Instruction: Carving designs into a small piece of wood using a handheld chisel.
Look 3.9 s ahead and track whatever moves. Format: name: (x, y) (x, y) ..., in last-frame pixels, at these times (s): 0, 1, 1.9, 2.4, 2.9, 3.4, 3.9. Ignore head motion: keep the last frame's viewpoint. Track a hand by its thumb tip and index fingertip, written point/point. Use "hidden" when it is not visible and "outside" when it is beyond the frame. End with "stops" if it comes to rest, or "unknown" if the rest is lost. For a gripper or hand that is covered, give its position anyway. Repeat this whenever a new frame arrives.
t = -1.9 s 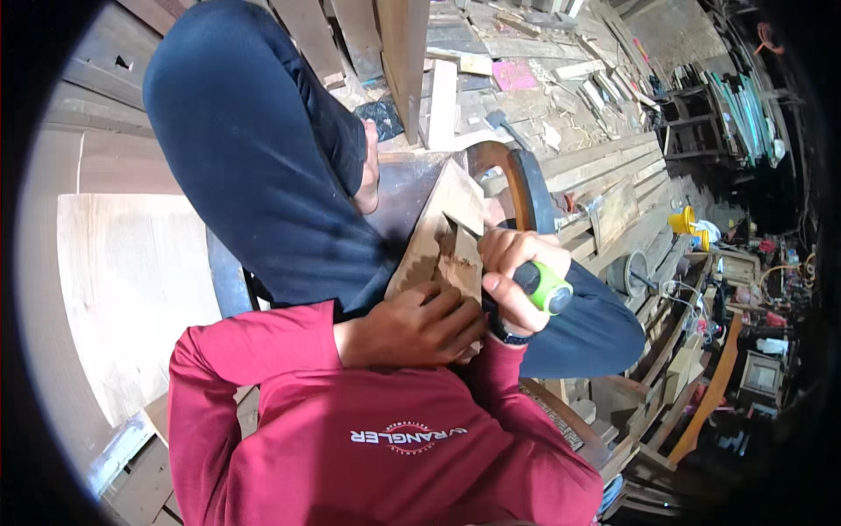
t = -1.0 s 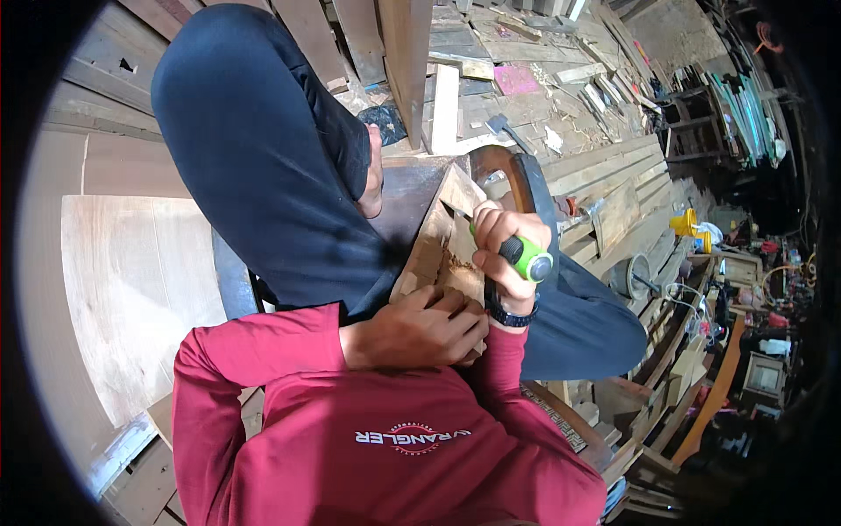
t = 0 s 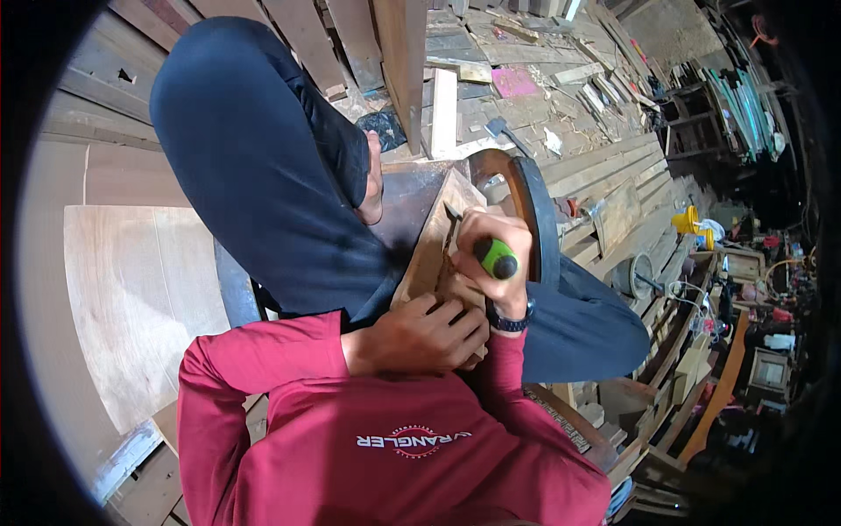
green-handled chisel: (485, 245) (493, 258) (485, 241) (499, 249) (504, 258) (500, 250) (516, 255)
right hand: (458, 259)/(471, 252) (462, 270)/(480, 260) (454, 255)/(472, 248) (469, 266)/(489, 258) (479, 277)/(496, 272) (473, 256)/(493, 259) (494, 267)/(510, 270)

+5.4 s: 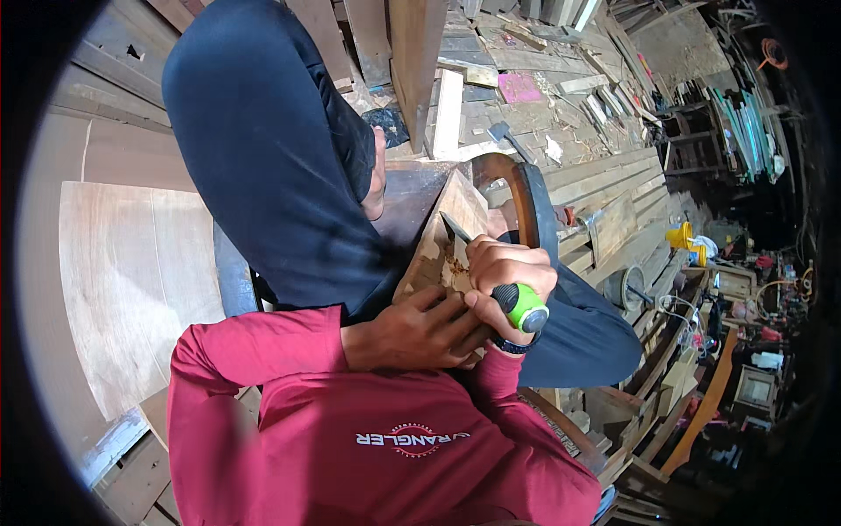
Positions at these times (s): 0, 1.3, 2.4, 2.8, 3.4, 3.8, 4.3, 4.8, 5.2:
green-handled chisel: (501, 283) (488, 253) (490, 261) (489, 269) (493, 270) (498, 272) (498, 283) (486, 260) (501, 276)
right hand: (469, 300)/(483, 290) (458, 265)/(474, 257) (462, 272)/(474, 265) (459, 281)/(473, 271) (464, 276)/(476, 275) (467, 283)/(479, 275) (465, 296)/(479, 292) (462, 273)/(472, 265) (474, 289)/(484, 283)

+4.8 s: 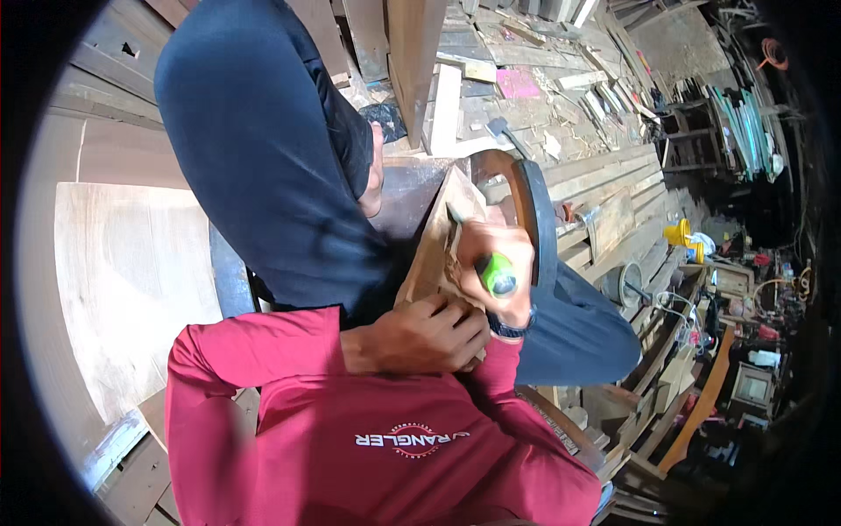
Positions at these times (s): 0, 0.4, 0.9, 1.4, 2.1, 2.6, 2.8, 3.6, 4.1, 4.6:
green-handled chisel: (486, 259) (501, 276) (496, 270) (489, 250) (500, 271) (485, 246) (517, 272) (519, 266) (500, 241) (525, 256)
right hand: (462, 272)/(472, 265) (474, 289)/(485, 283) (462, 282)/(483, 275) (459, 264)/(479, 260) (471, 283)/(491, 280) (460, 261)/(478, 255) (490, 290)/(508, 282) (490, 267)/(508, 273) (468, 234)/(485, 242) (498, 252)/(510, 260)

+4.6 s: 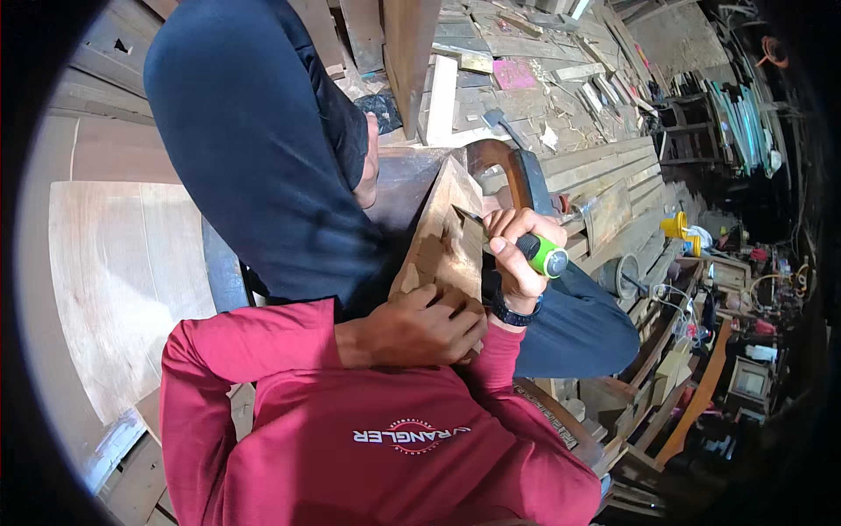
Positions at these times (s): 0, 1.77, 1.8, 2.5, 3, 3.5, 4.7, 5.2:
green-handled chisel: (519, 245) (520, 229) (513, 228) (543, 222) (668, 284) (642, 281) (500, 265) (525, 263)
small wooden board being carved: (442, 250) (463, 255) (461, 254) (469, 251) (501, 229) (497, 218) (460, 250) (460, 248)
left hand: (470, 337)/(464, 319) (488, 339)/(488, 318) (487, 338)/(486, 317) (486, 326)/(490, 301) (497, 267)/(509, 236) (482, 255)/(482, 221) (494, 332)/(485, 320) (495, 327)/(492, 314)
right hand: (492, 241)/(504, 249) (494, 229)/(506, 237) (482, 221)/(494, 228) (523, 205)/(528, 221) (649, 256)/(653, 265) (627, 247)/(626, 263) (465, 270)/(482, 270) (489, 273)/(510, 271)

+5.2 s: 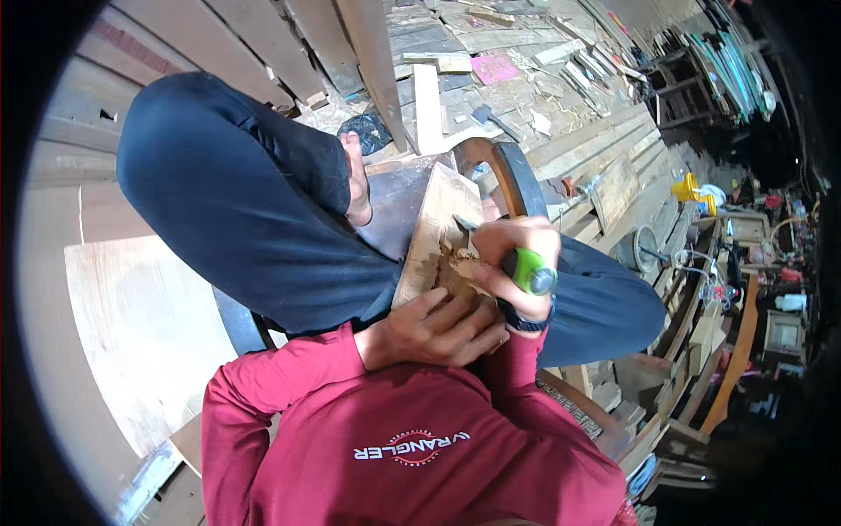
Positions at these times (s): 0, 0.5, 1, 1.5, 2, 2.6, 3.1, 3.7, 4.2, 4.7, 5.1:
green-handled chisel: (510, 255) (484, 226) (482, 230) (470, 243) (450, 229) (455, 226) (469, 224) (471, 217) (484, 237) (461, 223) (493, 239)
left hand: (493, 324)/(488, 311) (493, 328)/(490, 314) (486, 319)/(486, 301) (480, 314)/(471, 297) (481, 312)/(473, 297) (483, 309)/(477, 292) (484, 309)/(475, 293) (484, 303)/(471, 285) (486, 300)/(477, 281) (482, 304)/(473, 287) (481, 308)/(473, 297)
right hand: (474, 271)/(496, 266) (456, 234)/(475, 236) (446, 236)/(466, 236) (438, 252)/(457, 244) (426, 241)/(443, 233) (426, 230)/(449, 228) (437, 231)/(455, 228) (435, 223)/(453, 220) (446, 244)/(469, 244) (428, 229)/(449, 226) (458, 251)/(477, 247)

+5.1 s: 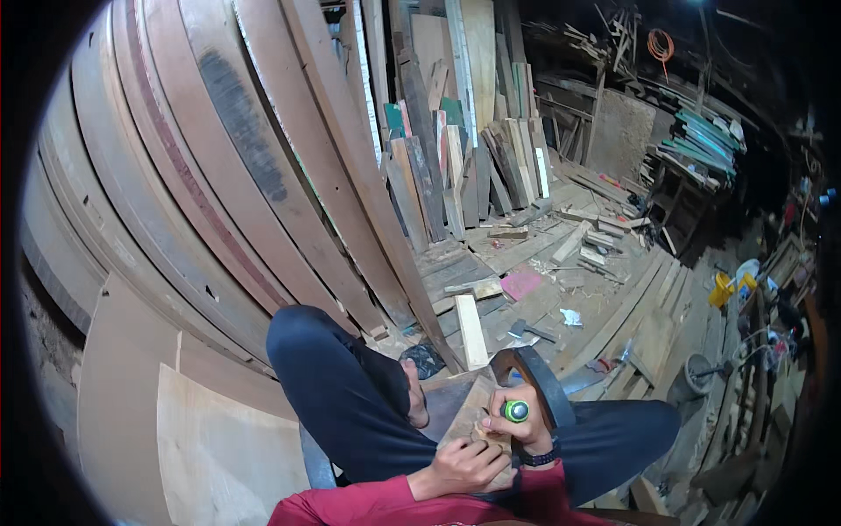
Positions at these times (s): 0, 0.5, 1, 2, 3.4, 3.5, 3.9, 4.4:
green-handled chisel: (507, 410) (507, 402) (541, 389) (512, 412) (495, 402) (500, 408) (494, 400) (498, 406)
right hand: (483, 422)/(497, 418) (482, 407)/(497, 411) (548, 375)/(553, 382) (484, 416)/(500, 421) (471, 408)/(487, 411) (471, 411)/(486, 412) (468, 403)/(483, 404) (470, 414)/(484, 412)

